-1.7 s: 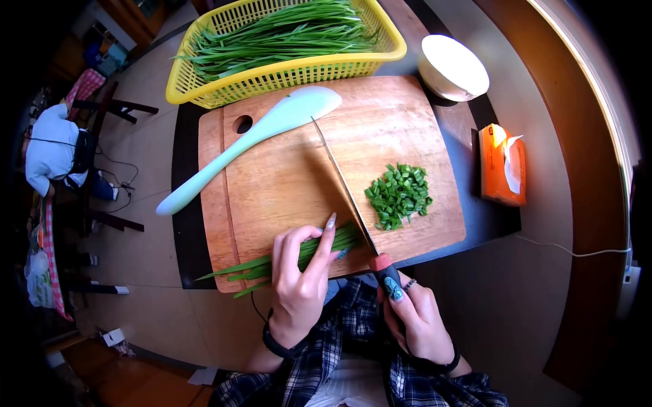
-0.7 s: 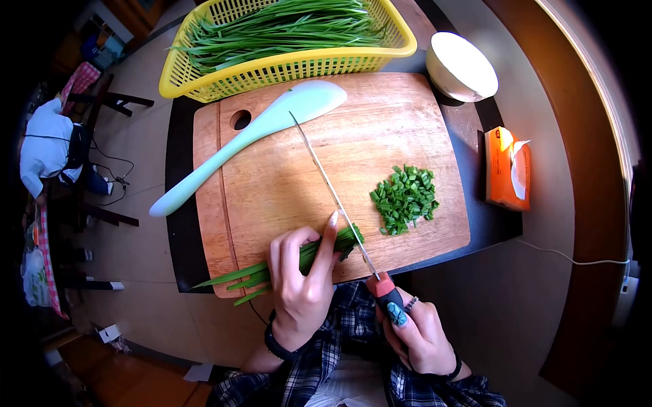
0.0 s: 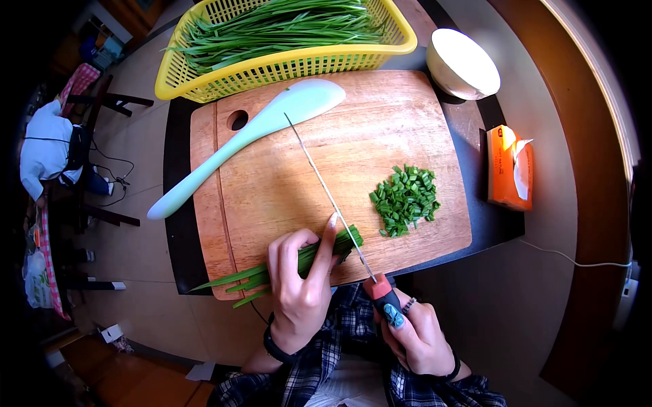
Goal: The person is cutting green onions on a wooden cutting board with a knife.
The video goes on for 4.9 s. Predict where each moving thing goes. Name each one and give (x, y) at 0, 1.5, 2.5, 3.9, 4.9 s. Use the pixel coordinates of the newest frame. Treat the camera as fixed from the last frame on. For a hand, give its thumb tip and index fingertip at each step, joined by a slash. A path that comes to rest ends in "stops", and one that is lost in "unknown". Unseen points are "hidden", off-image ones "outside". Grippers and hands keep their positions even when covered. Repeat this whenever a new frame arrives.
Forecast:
kitchen knife with red and black handle: (350, 235) (351, 236) (353, 235) (359, 246) (380, 214)
right hand: (382, 318)/(375, 310) (381, 320)/(372, 309) (384, 321)/(374, 318) (382, 324)/(372, 317) (391, 324)/(388, 289)

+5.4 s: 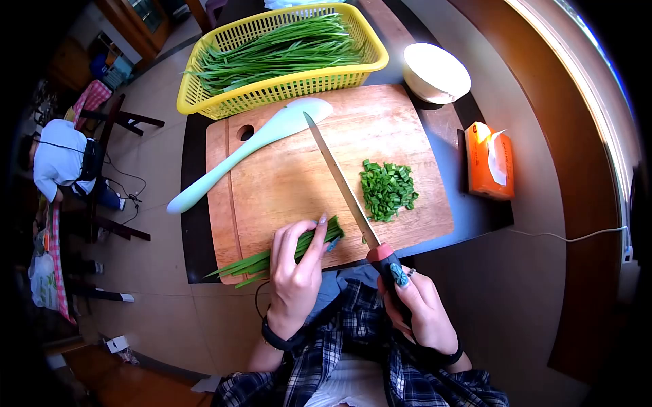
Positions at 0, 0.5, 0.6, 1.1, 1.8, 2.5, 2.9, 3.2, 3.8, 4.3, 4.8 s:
kitchen knife with red and black handle: (358, 212) (390, 209) (392, 212) (366, 225) (378, 239) (404, 231) (369, 242) (380, 222) (346, 230) (348, 224) (344, 224)
left hand: (320, 244)/(326, 217) (325, 253)/(324, 223) (325, 258)/(324, 227) (329, 331)/(334, 317) (373, 244)/(415, 210) (358, 248)/(396, 209) (311, 290)/(314, 255) (318, 265)/(320, 232) (317, 255)/(322, 228) (316, 254)/(319, 225) (312, 249)/(316, 224)
right hand: (395, 272)/(376, 288) (422, 264)/(407, 285) (425, 268)/(408, 288) (388, 287)/(405, 269) (397, 298)/(411, 278) (435, 278)/(414, 299) (413, 279)/(393, 301) (418, 271)/(400, 291) (380, 287)/(364, 298) (379, 280)/(364, 292) (374, 279)/(360, 294)

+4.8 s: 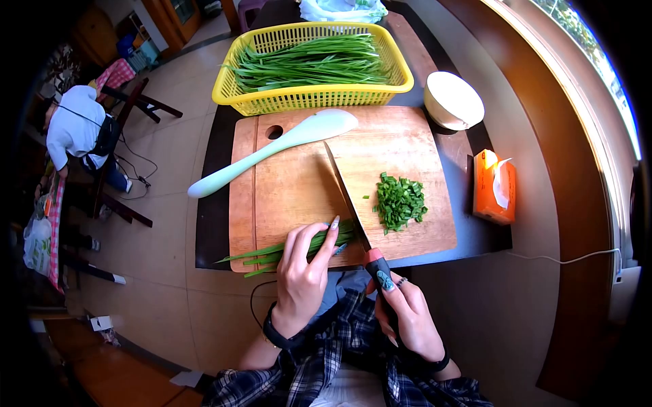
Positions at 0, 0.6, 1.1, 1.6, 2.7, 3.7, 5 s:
kitchen knife with red and black handle: (361, 226) (369, 223) (354, 227) (352, 222) (352, 229) (353, 229) (354, 240)
small bunch of green onion stalks: (297, 247) (297, 248) (299, 250) (297, 251) (299, 250) (299, 252) (290, 262)
right hand: (383, 279)/(367, 293) (391, 280)/(373, 291) (381, 281)/(365, 293) (376, 280)/(362, 287) (373, 290)/(367, 295) stops

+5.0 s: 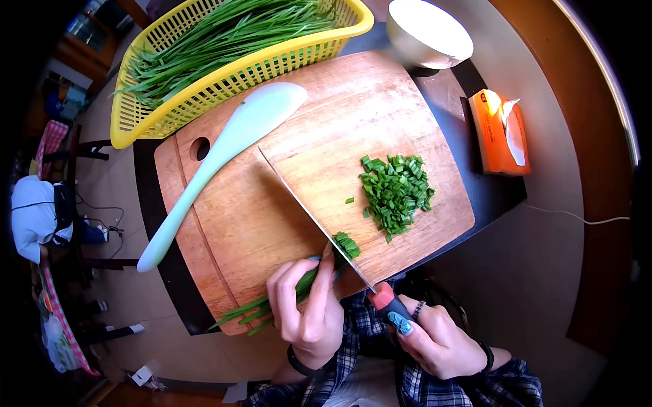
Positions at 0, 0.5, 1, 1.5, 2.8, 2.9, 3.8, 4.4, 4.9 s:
kitchen knife with red and black handle: (348, 261) (349, 261) (376, 237) (350, 252) (351, 264) (352, 264) (365, 257) (359, 268) (345, 267)
left hand: (325, 272)/(325, 255) (321, 272)/(325, 252) (327, 271)/(326, 252) (327, 275)/(326, 248) (325, 286)/(310, 254) (325, 284)/(309, 253) (328, 281)/(315, 287) (321, 292)/(316, 261) (316, 282)/(321, 260)
right hand: (396, 329)/(385, 315) (393, 325)/(387, 320) (416, 308)/(408, 312) (395, 318)/(388, 319) (401, 325)/(395, 332) (401, 325)/(394, 333) (415, 322)/(399, 331) (406, 337)/(395, 338) (390, 338)/(383, 334)

